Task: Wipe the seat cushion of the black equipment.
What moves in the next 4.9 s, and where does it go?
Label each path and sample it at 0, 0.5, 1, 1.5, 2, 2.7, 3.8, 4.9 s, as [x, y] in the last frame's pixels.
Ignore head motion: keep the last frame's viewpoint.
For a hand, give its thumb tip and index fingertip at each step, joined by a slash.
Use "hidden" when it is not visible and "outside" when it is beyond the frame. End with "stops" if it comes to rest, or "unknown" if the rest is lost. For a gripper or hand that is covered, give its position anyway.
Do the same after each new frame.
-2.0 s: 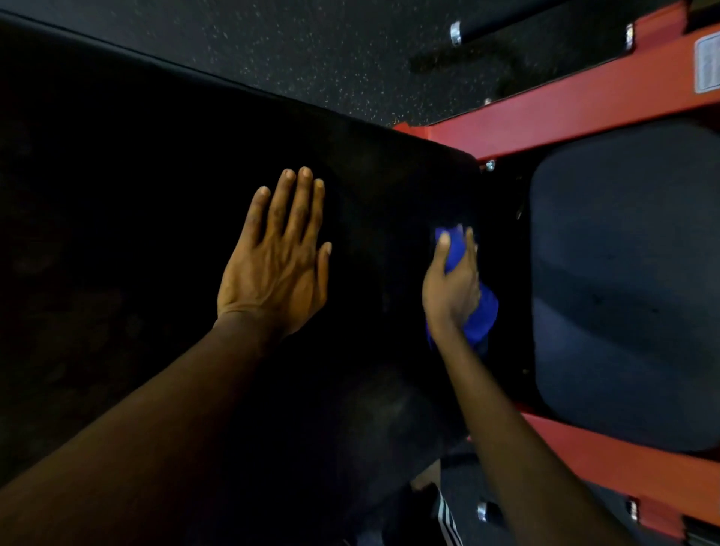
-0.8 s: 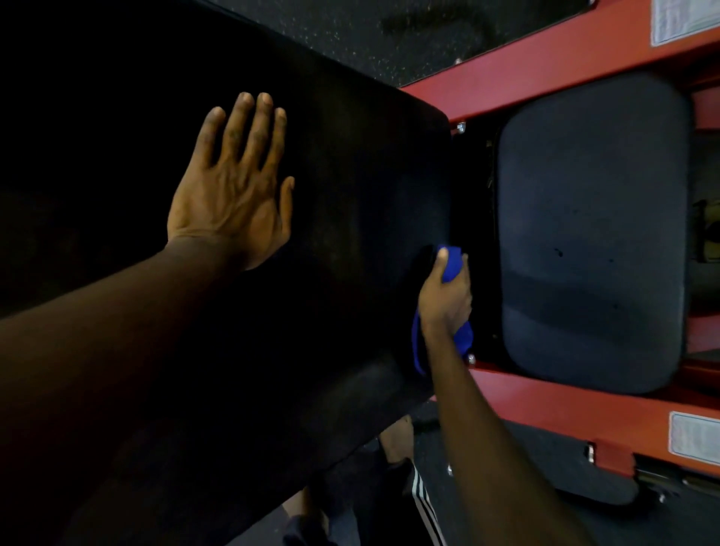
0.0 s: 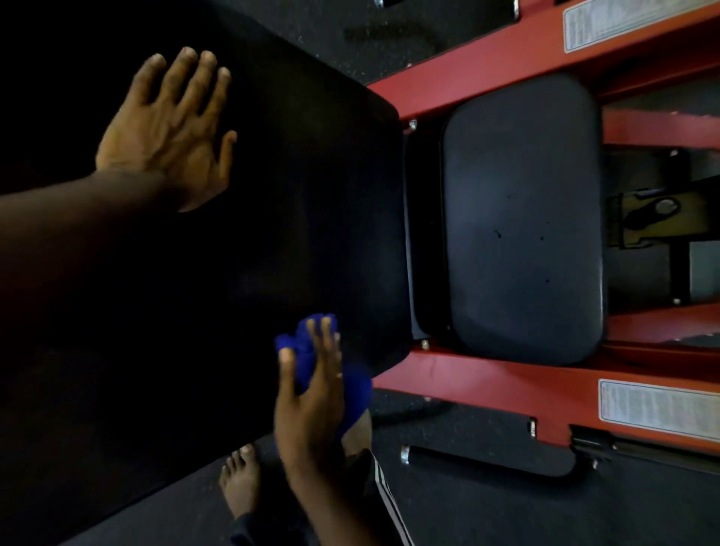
blue cleaning cloth: [326, 369] [375, 330] [372, 328] [365, 306] [512, 246] [506, 165] [494, 262] [540, 302]
left hand: [229, 130]/[215, 61] [278, 252]/[271, 205] [315, 321]/[316, 267] [310, 320]/[313, 266] [358, 229]/[357, 191] [369, 235]/[371, 190] stops
right hand: [283, 352]/[308, 324] [369, 280]/[388, 275] [351, 286]/[374, 266] [337, 276]/[358, 256] [488, 214]/[508, 193] [462, 196]/[463, 161] [486, 303]/[464, 280] [520, 340]/[490, 303]

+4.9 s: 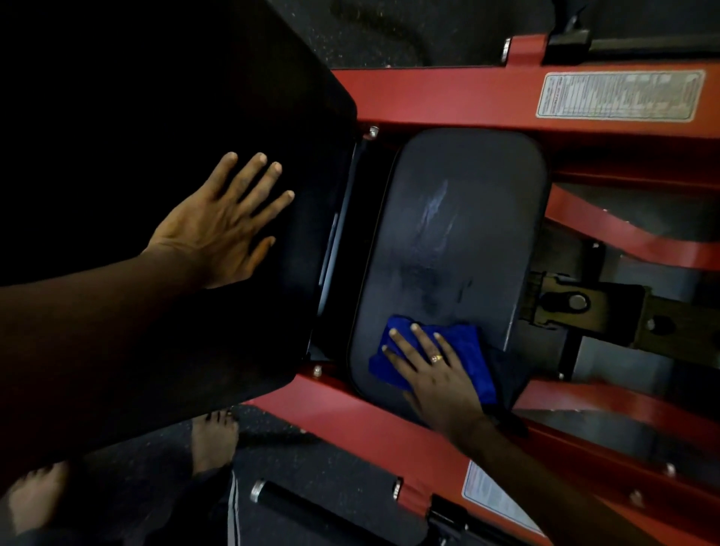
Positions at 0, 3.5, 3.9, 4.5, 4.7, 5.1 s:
blue cleaning cloth: [441, 360] hidden outside outside outside [68, 72]

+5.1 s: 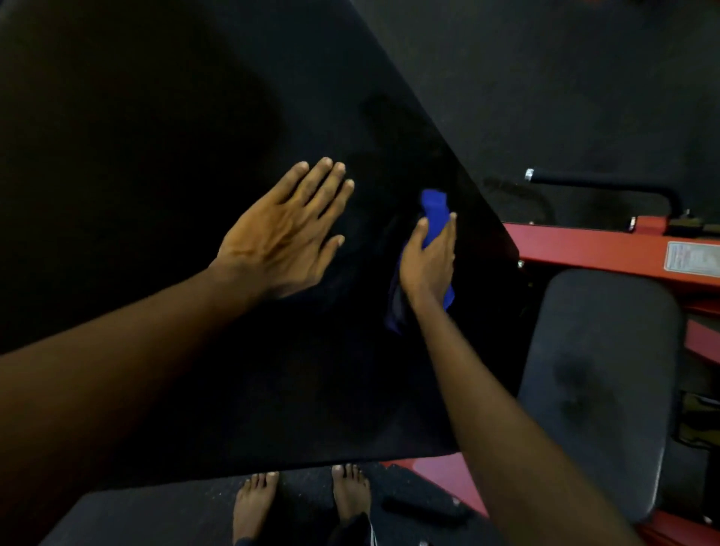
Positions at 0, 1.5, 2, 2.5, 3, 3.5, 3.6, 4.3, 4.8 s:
blue cleaning cloth: [428, 253] [447, 217] [459, 220] [443, 193] [464, 193] [488, 214] [493, 215] [502, 256] [503, 289]
left hand: [342, 234]/[345, 174] [341, 227]/[345, 164] [406, 183]/[414, 141] [414, 192]/[421, 142] [414, 190]/[422, 139] [414, 188]/[421, 138] [415, 189]/[423, 138] stops
right hand: [423, 221]/[449, 216] [447, 180]/[472, 190] [460, 179]/[481, 187] [429, 156]/[453, 149] [454, 159]/[472, 167] [490, 178]/[493, 189] [495, 179]/[499, 190] [501, 231]/[506, 245] [513, 266]/[512, 276]

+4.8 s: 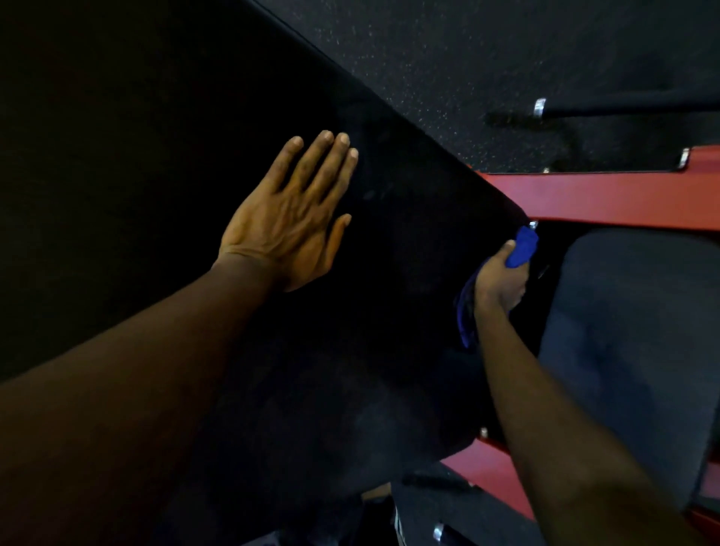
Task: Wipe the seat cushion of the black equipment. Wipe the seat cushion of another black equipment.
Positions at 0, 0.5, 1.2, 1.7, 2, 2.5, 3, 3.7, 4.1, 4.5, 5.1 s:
blue cleaning cloth: [504, 274] [455, 321] [496, 286] [506, 254] [491, 371] [459, 400] [486, 327] [465, 330] [469, 322] [489, 318] hidden
left hand: [349, 213]/[350, 140] [347, 212]/[345, 139] [425, 265]/[434, 212] [426, 266]/[432, 212] [426, 266]/[433, 211] [427, 267]/[435, 212] [427, 269]/[432, 213] [427, 269]/[433, 213] [421, 268]/[429, 214] [423, 281]/[425, 228] unknown
right hand: [514, 246]/[515, 254] [457, 292]/[481, 290] [495, 261]/[512, 262] [495, 231]/[517, 229] [491, 338]/[503, 343] [468, 364]/[488, 364] [488, 298]/[508, 301] [455, 303]/[481, 286] [456, 299]/[484, 289] [480, 300]/[514, 277] unknown

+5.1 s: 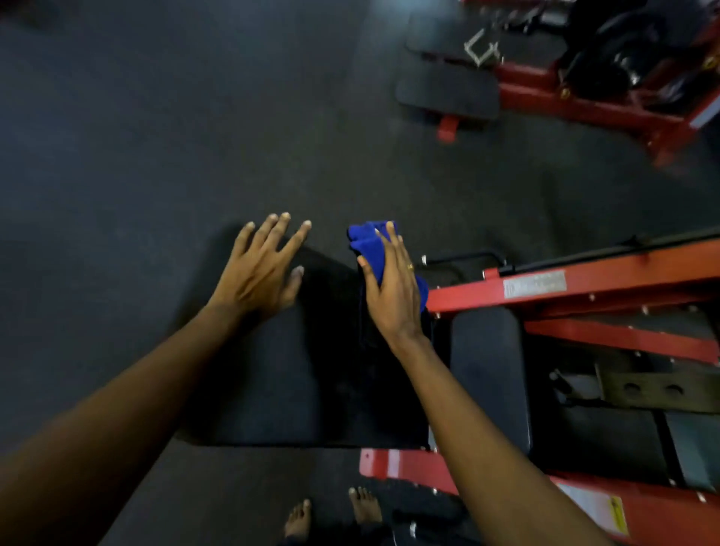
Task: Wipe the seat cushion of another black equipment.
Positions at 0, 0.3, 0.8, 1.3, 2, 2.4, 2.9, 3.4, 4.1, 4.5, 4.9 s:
blue cleaning cloth: [382, 270] [368, 136] outside hidden hidden hidden hidden hidden hidden hidden hidden
left hand: [292, 266]/[294, 217] [99, 123]/[67, 1] unknown
right hand: [363, 252]/[381, 222] [330, 73]/[362, 8] unknown

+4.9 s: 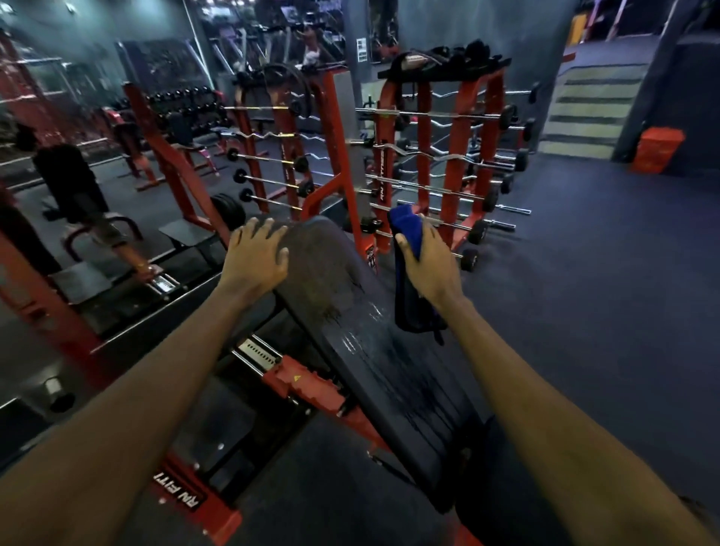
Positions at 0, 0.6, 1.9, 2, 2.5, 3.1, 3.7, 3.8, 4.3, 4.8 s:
blue cleaning cloth: [412, 266] [323, 258] [326, 234] [327, 230] [329, 236] [310, 287] [298, 275] [296, 265] [295, 282] [317, 229]
left hand: [286, 249]/[281, 224] [285, 231]/[285, 223] [287, 234]/[288, 223] [286, 234]/[287, 222] [286, 235]/[288, 223] [287, 236]/[289, 223] [270, 217]/[290, 224] [269, 213]/[291, 224] [271, 212]/[293, 225] [285, 226]/[289, 226]
right hand: [401, 234]/[408, 226] [316, 240]/[326, 232] [309, 215]/[323, 207] [311, 210]/[326, 206] [313, 218]/[327, 210] [287, 282]/[297, 264] [275, 270]/[284, 252] [276, 255]/[287, 239] [274, 281]/[281, 256] [303, 212]/[317, 206]

